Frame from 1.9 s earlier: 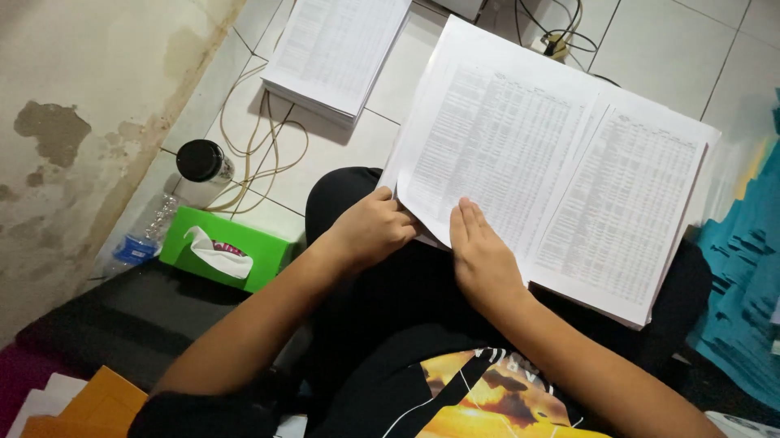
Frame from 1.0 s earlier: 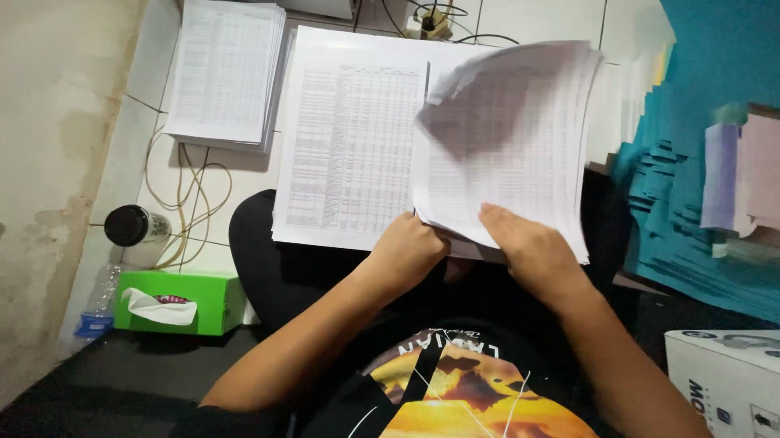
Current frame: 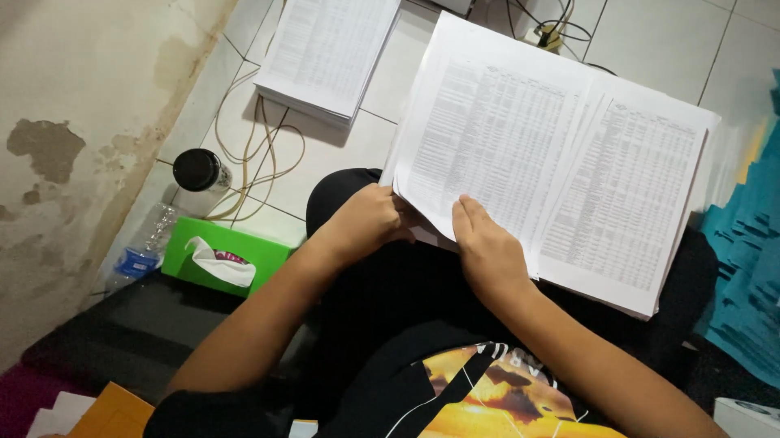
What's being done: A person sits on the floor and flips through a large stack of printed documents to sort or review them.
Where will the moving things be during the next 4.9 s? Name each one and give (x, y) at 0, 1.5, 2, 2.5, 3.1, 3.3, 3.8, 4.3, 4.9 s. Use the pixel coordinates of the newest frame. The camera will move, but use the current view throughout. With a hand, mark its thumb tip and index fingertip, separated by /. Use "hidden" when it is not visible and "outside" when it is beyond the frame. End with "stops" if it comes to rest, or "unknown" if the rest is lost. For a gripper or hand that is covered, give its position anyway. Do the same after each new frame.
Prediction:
bundle of white printed sheets: (500, 158) (504, 154) (515, 139) (559, 130) (646, 180) (637, 185) (622, 180) (625, 183) (653, 190)
right hand: (468, 228)/(459, 208) (473, 228)/(465, 216) (473, 214)/(467, 193) (570, 164)/(561, 176) (603, 254)/(604, 238) (595, 266)/(585, 243) (600, 279)/(576, 239) (586, 279)/(579, 243) (589, 283)/(589, 247)

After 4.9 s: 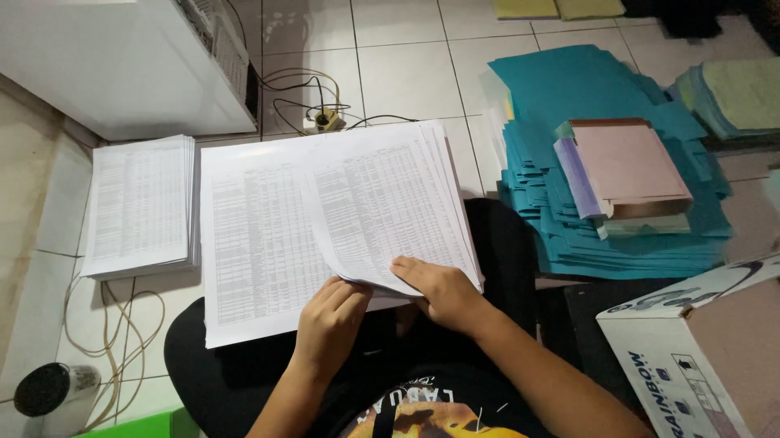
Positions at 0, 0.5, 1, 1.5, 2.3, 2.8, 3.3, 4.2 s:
bundle of white printed sheets: (390, 207) (385, 204) (384, 205) (384, 203) (385, 201) (384, 207) (255, 224) (411, 121)
left hand: (368, 287)/(364, 305) (234, 322)/(224, 304) (249, 329)/(238, 311) (250, 332)/(239, 311) (252, 347)/(241, 310) (244, 328)/(248, 327) (247, 349)/(236, 330) (378, 294)/(363, 278)
right hand: (414, 293)/(393, 267) (437, 290)/(389, 267) (430, 290)/(387, 266) (421, 287)/(388, 266) (422, 286)/(389, 265) (414, 232)/(434, 246) (287, 281)/(266, 276) (452, 159)/(461, 147)

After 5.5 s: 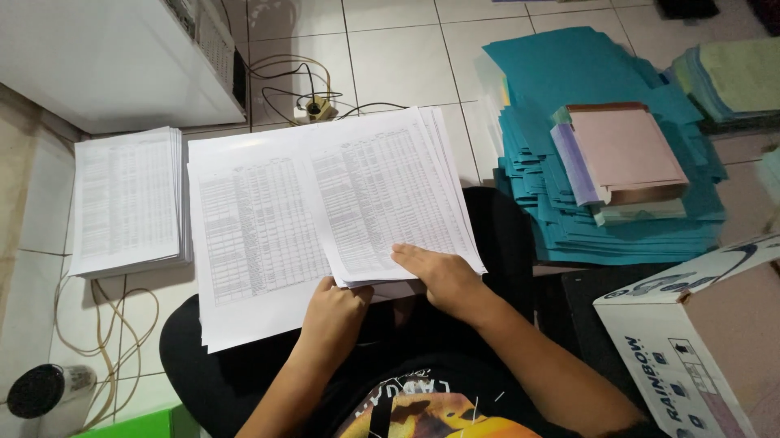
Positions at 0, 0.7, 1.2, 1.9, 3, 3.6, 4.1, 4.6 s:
bundle of white printed sheets: (390, 197) (388, 200) (324, 181) (263, 233) (270, 194) (398, 197) (391, 198) (392, 201)
left hand: (358, 296)/(365, 298) (309, 296)/(307, 280) (253, 349)/(248, 322) (236, 345)/(240, 332) (245, 287)/(221, 269) (400, 298)/(393, 284) (366, 292)/(361, 312) (358, 293)/(362, 296)
right hand: (436, 278)/(392, 254) (430, 280)/(394, 258) (343, 240)/(331, 220) (300, 304)/(286, 310) (316, 223)/(317, 225) (426, 268)/(391, 250) (422, 282)/(392, 257) (419, 278)/(392, 255)

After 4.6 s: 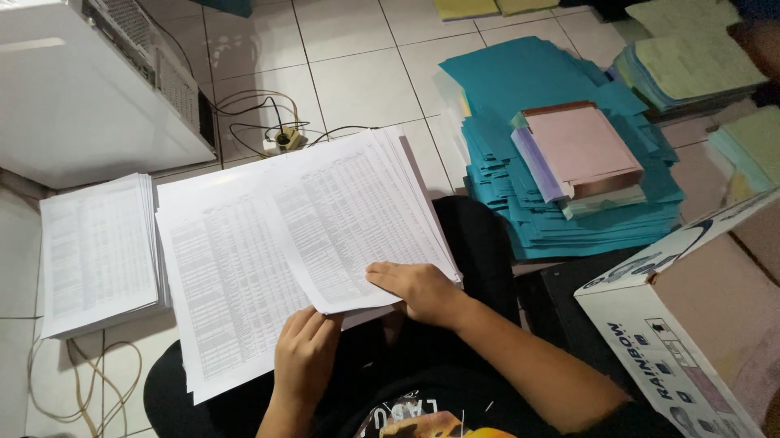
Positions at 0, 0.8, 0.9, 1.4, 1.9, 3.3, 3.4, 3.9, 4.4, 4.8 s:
bundle of white printed sheets: (360, 223) (227, 260) (229, 276) (229, 285) (331, 120) (357, 233) (355, 224) (228, 248) (227, 273) (239, 268)
left hand: (335, 318)/(339, 321) (227, 391)/(210, 373) (221, 383)/(210, 380) (191, 380)/(193, 394) (364, 306)/(355, 293) (341, 308)/(342, 309) (325, 311)/(326, 307) (229, 381)/(219, 365) (227, 381)/(202, 381) (193, 400)/(214, 386)
right hand: (397, 295)/(367, 276) (255, 317)/(241, 314) (258, 341)/(247, 339) (256, 372)/(238, 339) (396, 179)/(418, 178) (378, 304)/(363, 275) (386, 296)/(369, 270) (254, 308)/(241, 302) (246, 340)/(234, 331) (260, 337)/(244, 324)

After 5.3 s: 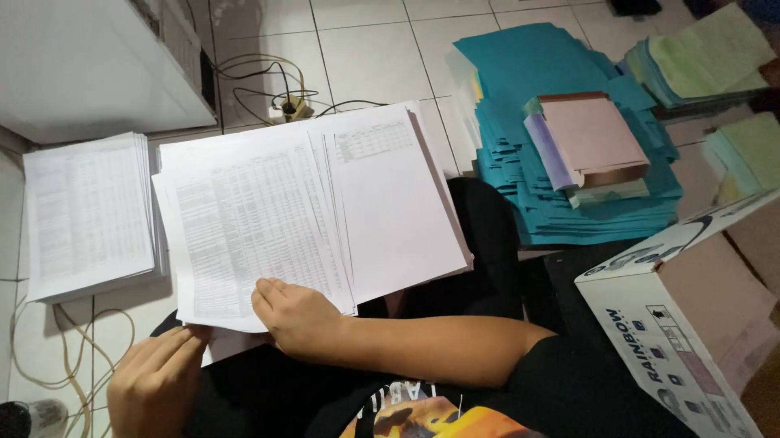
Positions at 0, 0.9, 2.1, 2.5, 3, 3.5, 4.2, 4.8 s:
bundle of white printed sheets: (253, 237) (385, 195) (382, 203) (223, 193) (247, 240) (306, 138) (378, 203) (241, 213)
left hand: (200, 328)/(198, 349) (386, 299)/(377, 262) (236, 340)/(224, 321) (230, 352)/(217, 343) (201, 342)/(207, 344) (325, 268)/(326, 262) (364, 287)/(362, 298) (249, 347)/(231, 324)
right hand: (269, 323)/(255, 294) (414, 303)/(384, 251) (426, 238)/(408, 232) (264, 262)/(248, 258) (256, 338)/(250, 291) (347, 167)/(353, 163) (395, 289)/(376, 256) (281, 273)/(263, 273)

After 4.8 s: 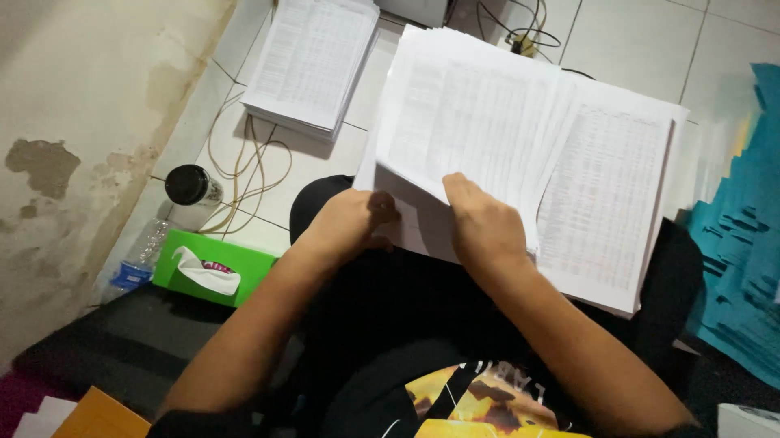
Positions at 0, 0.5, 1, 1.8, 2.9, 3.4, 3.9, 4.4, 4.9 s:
bundle of white printed sheets: (469, 128) (465, 137) (553, 199) (562, 167) (573, 166) (568, 177) (638, 153) (589, 218) (559, 190)
left hand: (390, 245)/(388, 218) (390, 179)/(369, 142) (466, 165)/(436, 142) (461, 188)/(426, 152) (482, 187)/(504, 147) (462, 174)/(438, 148) (461, 200)/(464, 156) (448, 183)/(452, 163) (463, 179)/(420, 131)
right hand: (465, 203)/(451, 193) (464, 215)/(457, 198) (637, 218)/(642, 196) (628, 232)/(646, 218) (613, 217)/(623, 182) (663, 222)/(675, 208) (672, 235)/(689, 211) (703, 239)/(735, 214) (641, 222)/(696, 190)

